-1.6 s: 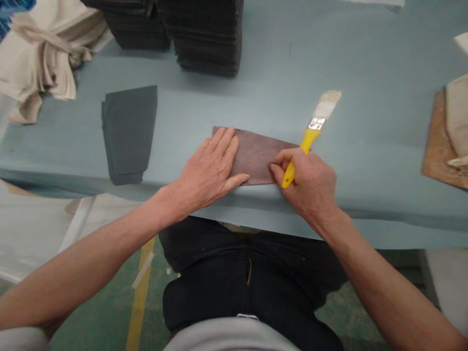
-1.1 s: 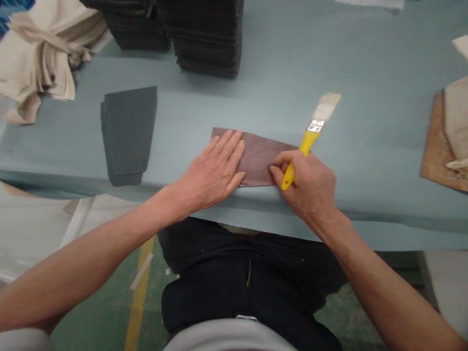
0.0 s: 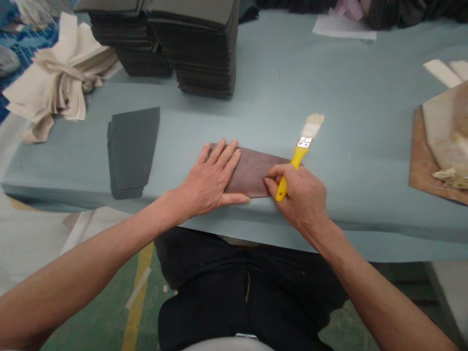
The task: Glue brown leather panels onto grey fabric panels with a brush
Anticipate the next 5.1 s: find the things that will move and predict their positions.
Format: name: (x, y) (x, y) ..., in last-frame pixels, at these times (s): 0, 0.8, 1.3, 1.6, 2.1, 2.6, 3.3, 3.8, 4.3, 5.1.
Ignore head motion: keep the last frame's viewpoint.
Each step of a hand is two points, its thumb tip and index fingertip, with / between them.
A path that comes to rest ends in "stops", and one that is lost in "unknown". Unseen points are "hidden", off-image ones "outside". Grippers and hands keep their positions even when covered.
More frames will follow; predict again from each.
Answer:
left hand: (249, 200)/(240, 151) (253, 201)/(247, 148) (255, 201)/(265, 167) (258, 194)/(261, 155) (259, 180)/(268, 157) (268, 183)/(276, 155) (268, 187)/(276, 157) (258, 199)/(268, 167) (268, 188)/(270, 154) (252, 185)/(258, 157)

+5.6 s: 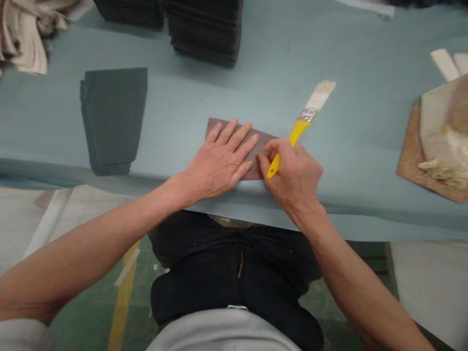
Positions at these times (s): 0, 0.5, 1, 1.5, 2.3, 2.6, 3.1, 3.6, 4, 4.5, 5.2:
yellow-handled glue brush: (301, 128) (291, 114) (310, 119) (301, 79) (339, 45) (290, 62) (301, 80) (324, 110) (316, 110) (317, 113) (317, 115)
left hand: (250, 164)/(256, 138) (250, 164)/(256, 137) (250, 164)/(252, 135) (253, 167)/(249, 131) (253, 168)/(250, 132) (251, 167)/(250, 131) (248, 160)/(249, 131) (247, 162)/(250, 132) (248, 163)/(249, 132) (256, 163)/(258, 133) (260, 166)/(261, 135)
right hand: (265, 154)/(267, 151) (259, 136)/(256, 135) (276, 142)/(276, 138) (268, 112)/(266, 102) (279, 98)/(281, 86) (256, 100)/(254, 90) (268, 117)/(264, 106) (291, 132)/(286, 125) (284, 135)/(282, 131) (287, 132)/(285, 126) (289, 132)/(287, 126)

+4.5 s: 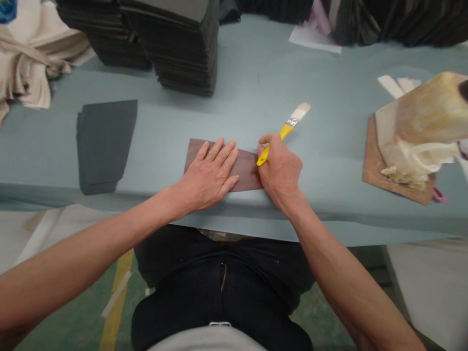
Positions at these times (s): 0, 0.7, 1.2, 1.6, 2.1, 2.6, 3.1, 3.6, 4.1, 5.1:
yellow-handled glue brush: (285, 132) (286, 133) (251, 131) (279, 130) (273, 135) (269, 135) (264, 141) (261, 142) (260, 142) (290, 137)
brown leather panel with grey backing: (229, 169) (229, 169) (229, 169) (229, 169) (229, 169) (229, 169) (229, 169) (217, 183) (213, 192) (185, 30)
left hand: (236, 177)/(237, 150) (240, 180)/(240, 152) (218, 175)/(211, 146) (214, 174)/(204, 144) (212, 175)/(202, 147) (210, 174)/(201, 148) (203, 180)/(198, 154) (163, 216)/(158, 195) (183, 201)/(201, 190) (138, 76)/(159, 65)
right hand: (262, 148)/(261, 143) (264, 148)/(263, 143) (231, 153)/(231, 148) (255, 151)/(258, 148) (253, 151)/(254, 152) (248, 153)/(251, 154) (246, 153)/(247, 158) (242, 161)/(245, 164) (242, 164)/(246, 164) (266, 142)/(266, 151)

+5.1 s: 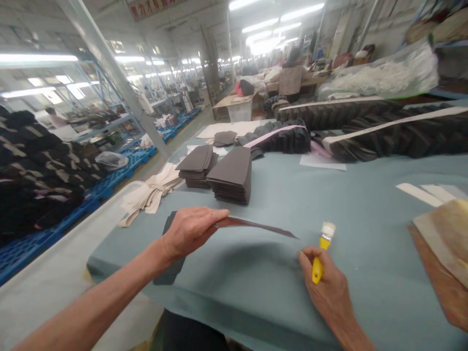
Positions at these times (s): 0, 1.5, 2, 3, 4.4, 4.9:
yellow-handled glue brush: (323, 250) (315, 249) (314, 250) (310, 248) outside outside
brown leather panel with grey backing: (247, 224) (234, 162) stops
left hand: (219, 223)/(229, 216) (219, 171)/(222, 172) (211, 180)/(215, 181) (240, 249)/(235, 250) unknown
right hand: (300, 253)/(303, 258) (295, 253)/(295, 258) (294, 254)/(295, 260) (295, 257)/(292, 258) outside outside

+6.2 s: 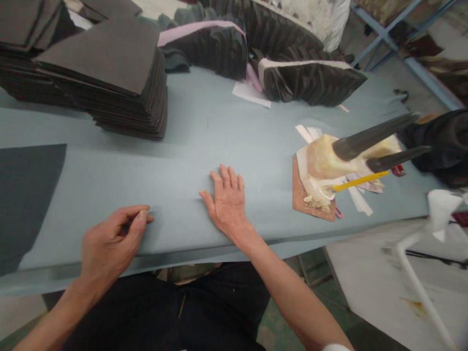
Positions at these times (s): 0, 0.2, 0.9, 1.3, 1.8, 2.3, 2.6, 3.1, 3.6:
left hand: (145, 214)/(146, 209) (146, 215)/(148, 210) (145, 213)/(145, 209) (145, 213)/(144, 207) (147, 212)/(148, 206) (146, 213)/(151, 209) (144, 212)/(150, 208) (124, 215)/(137, 209) (148, 221)/(153, 201)
right hand: (204, 189)/(214, 173) (220, 186)/(230, 172) (262, 161)/(267, 151) (235, 170)/(243, 154) (154, 267)/(169, 213) (236, 188)/(248, 171) (148, 271)/(167, 220) (237, 190)/(252, 176) (148, 307)/(153, 261)

